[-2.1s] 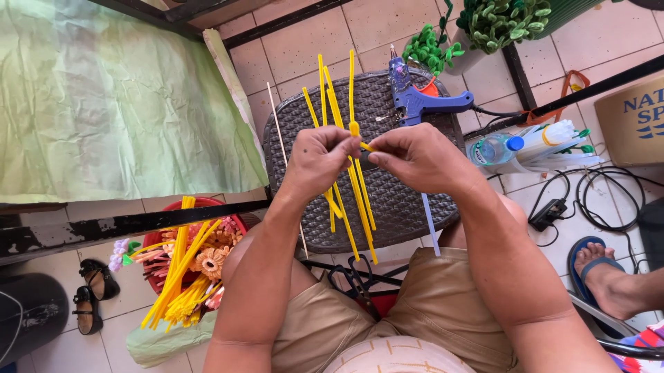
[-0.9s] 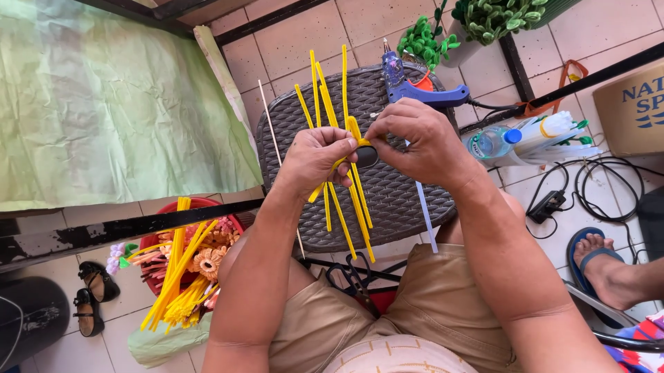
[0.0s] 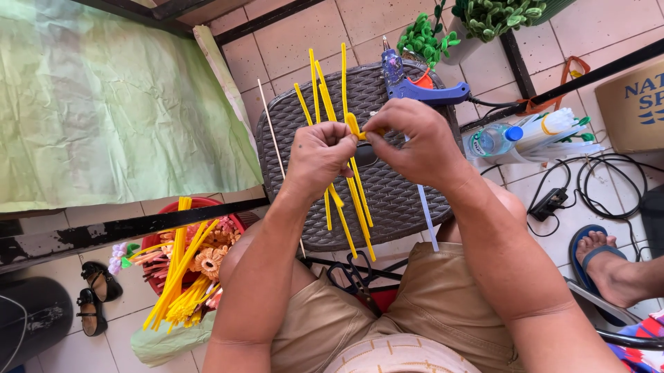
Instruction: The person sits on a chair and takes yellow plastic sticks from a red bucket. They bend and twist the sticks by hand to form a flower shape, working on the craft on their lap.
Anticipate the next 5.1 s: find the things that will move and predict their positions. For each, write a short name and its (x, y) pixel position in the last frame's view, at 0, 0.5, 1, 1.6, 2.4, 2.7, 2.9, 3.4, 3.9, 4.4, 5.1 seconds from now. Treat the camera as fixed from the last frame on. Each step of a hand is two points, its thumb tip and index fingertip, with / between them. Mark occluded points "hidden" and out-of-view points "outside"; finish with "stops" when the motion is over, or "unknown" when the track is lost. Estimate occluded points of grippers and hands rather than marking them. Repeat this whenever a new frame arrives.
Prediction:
right hand: (369, 133)/(364, 131) (358, 128)/(359, 133) (365, 130)/(357, 133) (357, 136)/(360, 139) (358, 142)/(354, 144) (358, 142)/(361, 145) (367, 149)/(362, 151) (355, 143)/(350, 118) (360, 137)/(353, 131) (365, 132)/(365, 129) (368, 129)/(370, 134)

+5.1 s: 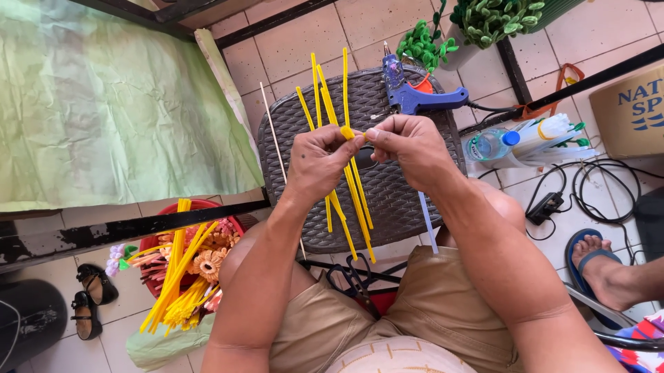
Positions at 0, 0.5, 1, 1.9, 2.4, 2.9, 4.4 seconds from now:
folded yellow pipe cleaner: (350, 135) (359, 153) (359, 151) (364, 101) (389, 132) (381, 123) (364, 141)
left hand: (363, 138)/(363, 139) (362, 166)/(359, 184) (348, 152)/(355, 159) (351, 129)/(359, 122) (370, 149)/(381, 151) (358, 135)/(363, 132) (361, 139)/(364, 132)
right hand: (369, 132)/(371, 137) (361, 151)/(363, 155) (365, 152)/(363, 148) (383, 120)/(372, 118) (402, 106)/(392, 105) (382, 119)/(383, 90) (375, 142)/(375, 140)

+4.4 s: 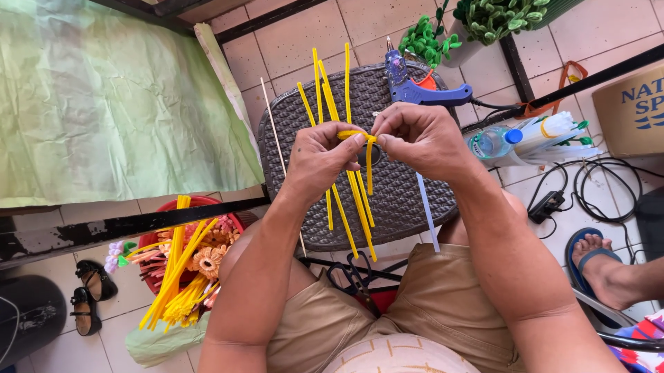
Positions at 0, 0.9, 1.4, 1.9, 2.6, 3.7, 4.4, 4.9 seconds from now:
folded yellow pipe cleaner: (365, 139) (359, 146) (356, 143) (340, 123) (351, 128) (357, 140) (349, 143) (352, 131)
left hand: (363, 137)/(365, 129) (363, 151)/(362, 144) (361, 152)/(362, 143) (343, 125)/(342, 119) (355, 133)/(359, 132) (359, 144)/(362, 140) (353, 148)/(355, 145) (351, 135)/(355, 133)
right hand: (377, 140)/(377, 138) (369, 147)/(369, 149) (362, 144)/(365, 145) (358, 137)/(355, 139) (365, 125)/(354, 132) (367, 139)/(368, 145) (360, 146)/(357, 146) (366, 135)/(365, 137)

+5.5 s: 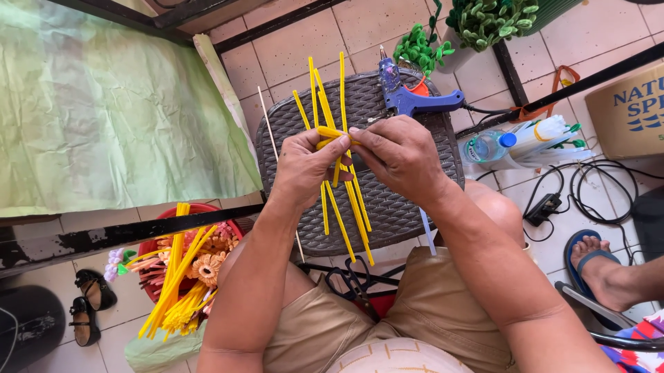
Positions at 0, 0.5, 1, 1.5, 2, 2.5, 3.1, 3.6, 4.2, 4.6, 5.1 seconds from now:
folded yellow pipe cleaner: (338, 136) (338, 134) (338, 133) (342, 136) (343, 132) (354, 162) (338, 129) (345, 124) (350, 141) stops
left hand: (348, 139)/(350, 136) (343, 134)/(346, 132) (344, 133)/(347, 133) (347, 136)/(350, 138) (346, 130)/(352, 133) (364, 171)/(365, 179) (344, 126)/(344, 129) (346, 125)/(347, 127) (354, 142)/(354, 143) (355, 145)/(356, 147) (356, 151)/(354, 146)
right hand: (355, 142)/(351, 136) (358, 143)/(354, 139) (355, 142)/(354, 148) (356, 142)/(350, 134) (356, 140)/(356, 127) (354, 160)/(359, 167) (374, 129)/(368, 129) (383, 114)/(383, 113) (369, 131)/(363, 134) (371, 137)/(363, 143) (368, 140)/(365, 148)

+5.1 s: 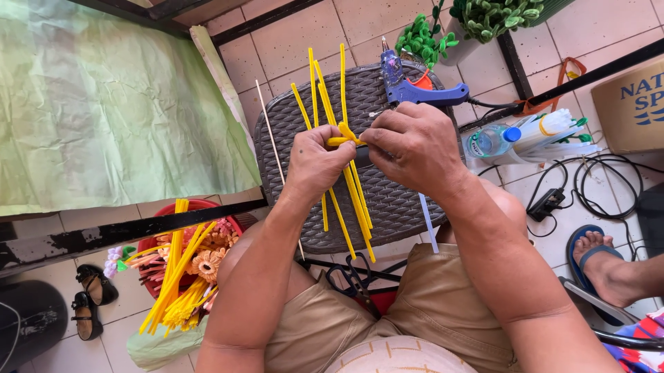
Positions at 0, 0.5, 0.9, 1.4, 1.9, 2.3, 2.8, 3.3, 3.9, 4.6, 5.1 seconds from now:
folded yellow pipe cleaner: (349, 138) (351, 132) (341, 126) (340, 136) (344, 139) (350, 144) (339, 138) (345, 140) (338, 125) (331, 123) (338, 118)
left hand: (356, 147)/(354, 141) (354, 140)/(359, 138) (345, 135)/(349, 135) (350, 146)/(349, 148) (350, 148)/(355, 144) (353, 146)/(358, 145) (347, 147)/(351, 145) (351, 143)/(355, 141) (346, 126)/(350, 127) (346, 120)/(352, 127) (352, 122)/(359, 115)
right hand: (369, 135)/(365, 143) (365, 134)/(368, 137) (355, 133)/(342, 134) (358, 137)/(349, 142) (355, 141)/(357, 144) (362, 145)/(362, 148) (358, 142)/(354, 146) (359, 142)/(358, 148) (360, 130)/(354, 119) (356, 132)/(353, 132) (342, 141)/(343, 145)

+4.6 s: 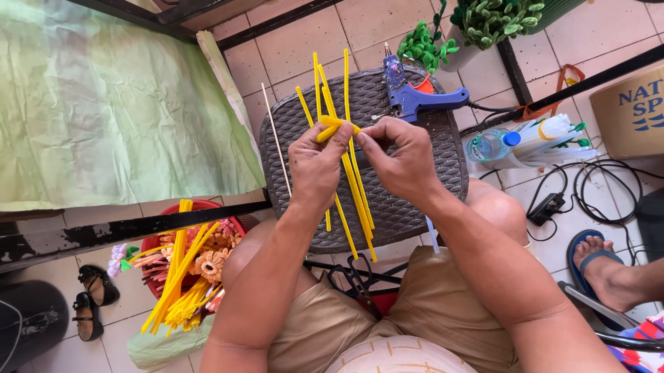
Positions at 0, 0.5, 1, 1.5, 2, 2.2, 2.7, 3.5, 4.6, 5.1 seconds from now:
folded yellow pipe cleaner: (335, 125) (342, 120) (346, 119) (361, 140) (375, 157) (370, 153) (367, 140) (370, 136) (353, 124) (365, 136)
left hand: (350, 122)/(356, 129) (356, 124)/(363, 117) (352, 126)/(350, 123) (369, 151)/(364, 160) (369, 154)/(373, 156) (362, 151)/(366, 152) (363, 144)/(366, 140) (369, 144)/(370, 149) (353, 129)/(358, 135) (370, 144)/(370, 152)
right hand: (360, 133)/(357, 134) (346, 143)/(347, 147) (371, 120)/(367, 123) (366, 140)/(367, 114) (365, 139)/(369, 143) (371, 135)/(379, 146) (367, 138)/(372, 142) (380, 130)/(381, 137) (373, 125)/(374, 131) (377, 132)/(377, 142)

